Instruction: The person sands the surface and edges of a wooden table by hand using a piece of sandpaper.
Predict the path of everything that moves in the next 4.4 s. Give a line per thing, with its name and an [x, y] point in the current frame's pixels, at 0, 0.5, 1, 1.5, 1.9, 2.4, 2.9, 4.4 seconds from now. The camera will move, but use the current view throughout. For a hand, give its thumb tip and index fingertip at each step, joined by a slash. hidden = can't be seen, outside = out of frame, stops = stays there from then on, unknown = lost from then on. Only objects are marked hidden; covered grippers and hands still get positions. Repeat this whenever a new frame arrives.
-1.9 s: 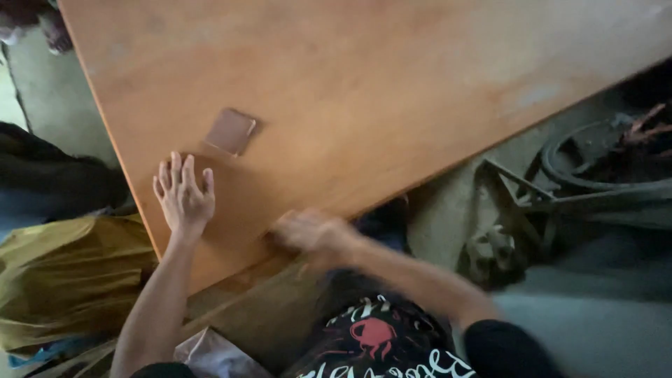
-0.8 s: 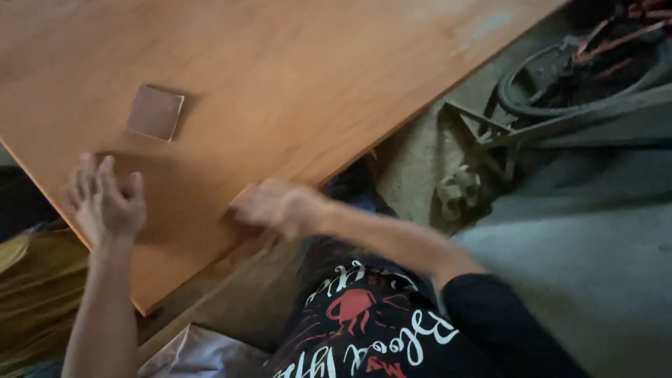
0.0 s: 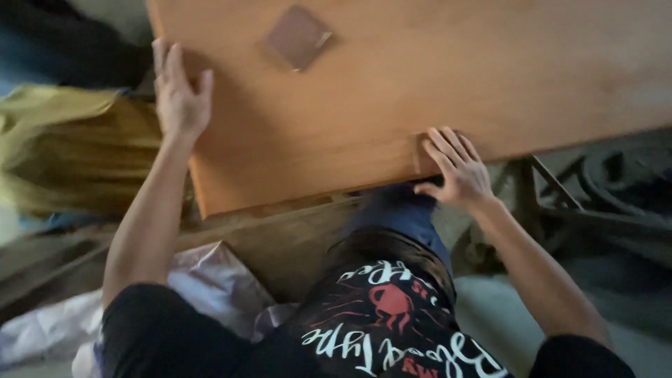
folded brown sandpaper piece: [436, 153] [305, 176] [226, 148] [273, 142] [435, 111] [430, 113] [360, 129] [418, 120]
left hand: [205, 72]/[176, 44] [196, 71]/[177, 51] [183, 71]/[172, 45] [182, 73]/[168, 47] [182, 74]/[168, 50] [180, 76]/[164, 53] stops
right hand: [406, 191]/[416, 145] [307, 209]/[291, 176] [228, 176]/[208, 153] [273, 181]/[262, 140] [404, 142]/[418, 100] [400, 141]/[410, 104] [336, 157]/[342, 119] [384, 140]/[398, 108]

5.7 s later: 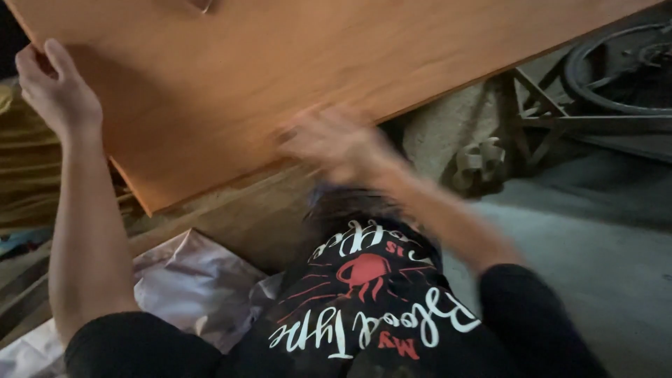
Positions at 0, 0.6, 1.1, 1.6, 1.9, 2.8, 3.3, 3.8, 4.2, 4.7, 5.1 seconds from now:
folded brown sandpaper piece: [302, 136] [263, 151] [172, 192] [190, 184] [321, 112] [317, 122] [411, 86] [419, 74] [268, 153] [275, 132] [461, 72]
left hand: [46, 43]/[54, 54] [46, 64]/[18, 53] unknown
right hand: [323, 156]/[293, 141] [288, 187]/[258, 171] [208, 221]/[149, 215] [225, 220]/[179, 196] [322, 163]/[294, 116] [307, 180]/[288, 124] [367, 141]/[376, 79] [403, 120]/[392, 75] [285, 210]/[259, 161] [290, 196]/[268, 139] [408, 126]/[430, 58]

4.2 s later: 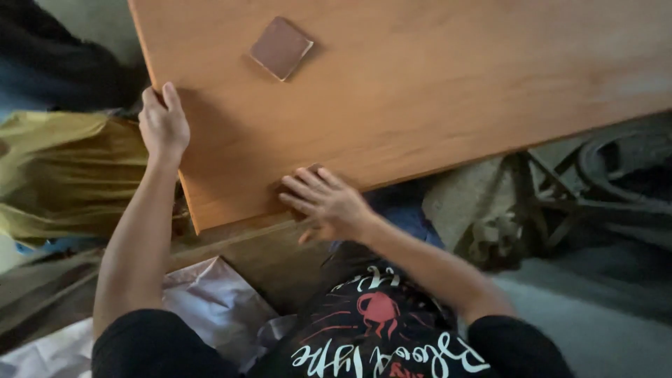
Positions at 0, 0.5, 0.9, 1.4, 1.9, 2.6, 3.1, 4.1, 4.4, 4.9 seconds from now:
folded brown sandpaper piece: [306, 190] [314, 174] [479, 142] [285, 175] [198, 185] [216, 156] [348, 126] [185, 136] [312, 131] [208, 134]
left hand: [165, 83]/[157, 89] [159, 80]/[163, 96] [163, 78]/[162, 88] [162, 83]/[165, 92] [163, 85]/[149, 79] [162, 82]/[153, 78] [363, 142]/[351, 103] [239, 135]/[199, 115] [337, 151]/[313, 117] [257, 137]/[215, 116]
right hand: [312, 243]/[297, 196] [318, 231]/[308, 179] [430, 183]/[453, 129] [308, 217]/[273, 180] [212, 242]/[182, 187] [225, 199]/[196, 158] [373, 141]/[367, 117] [450, 112]/[461, 97] stops

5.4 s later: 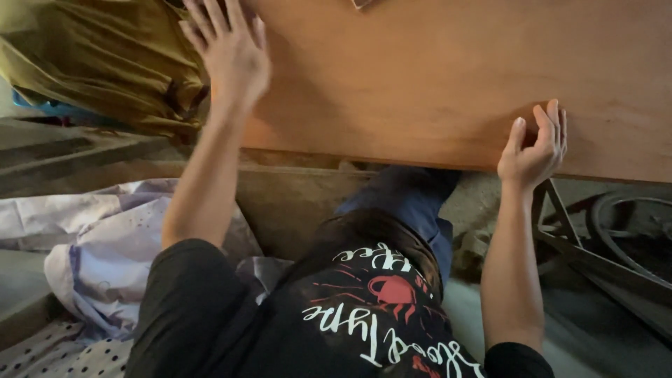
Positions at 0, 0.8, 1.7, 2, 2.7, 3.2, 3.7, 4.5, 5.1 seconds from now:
folded brown sandpaper piece: [223, 19] [383, 20] [260, 27] [260, 28] [283, 65] [374, 120] [406, 136] [423, 129] [271, 42]
left hand: [272, 29]/outside [408, 60]/[401, 12] [308, 40]/[282, 3] [302, 39]/[275, 10] [323, 88]/[287, 53] [399, 151]/[387, 102] [419, 177]/[421, 126] [321, 72]/[302, 24] [224, 23]/[221, 20]
right hand: [524, 119]/[536, 108] [526, 120]/[536, 110] [526, 119]/[534, 111] [528, 119]/[534, 112] [531, 119]/[536, 112] [531, 117]/[536, 110] [533, 119]/[537, 111] [397, 152]/[406, 111] [277, 85]/[256, 39]

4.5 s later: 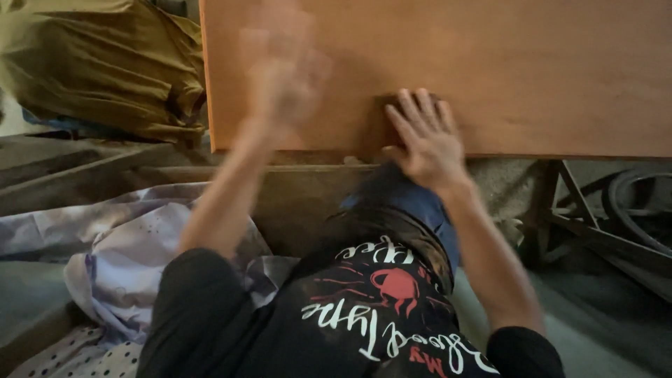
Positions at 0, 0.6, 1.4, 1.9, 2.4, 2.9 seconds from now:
folded brown sandpaper piece: [416, 118] [255, 42] [412, 65] [330, 60] [364, 87] [436, 87]
left hand: [308, 68]/[284, 21] [204, 28]/[204, 25] [218, 32]/[213, 29] [219, 33]/[206, 28] [217, 37]/[208, 45] [213, 39]/[196, 40]
right hand: [391, 143]/[397, 101] [265, 85]/[239, 40] [380, 92]/[397, 57] [301, 105]/[320, 44] [332, 129]/[353, 72] [387, 118]/[426, 72]

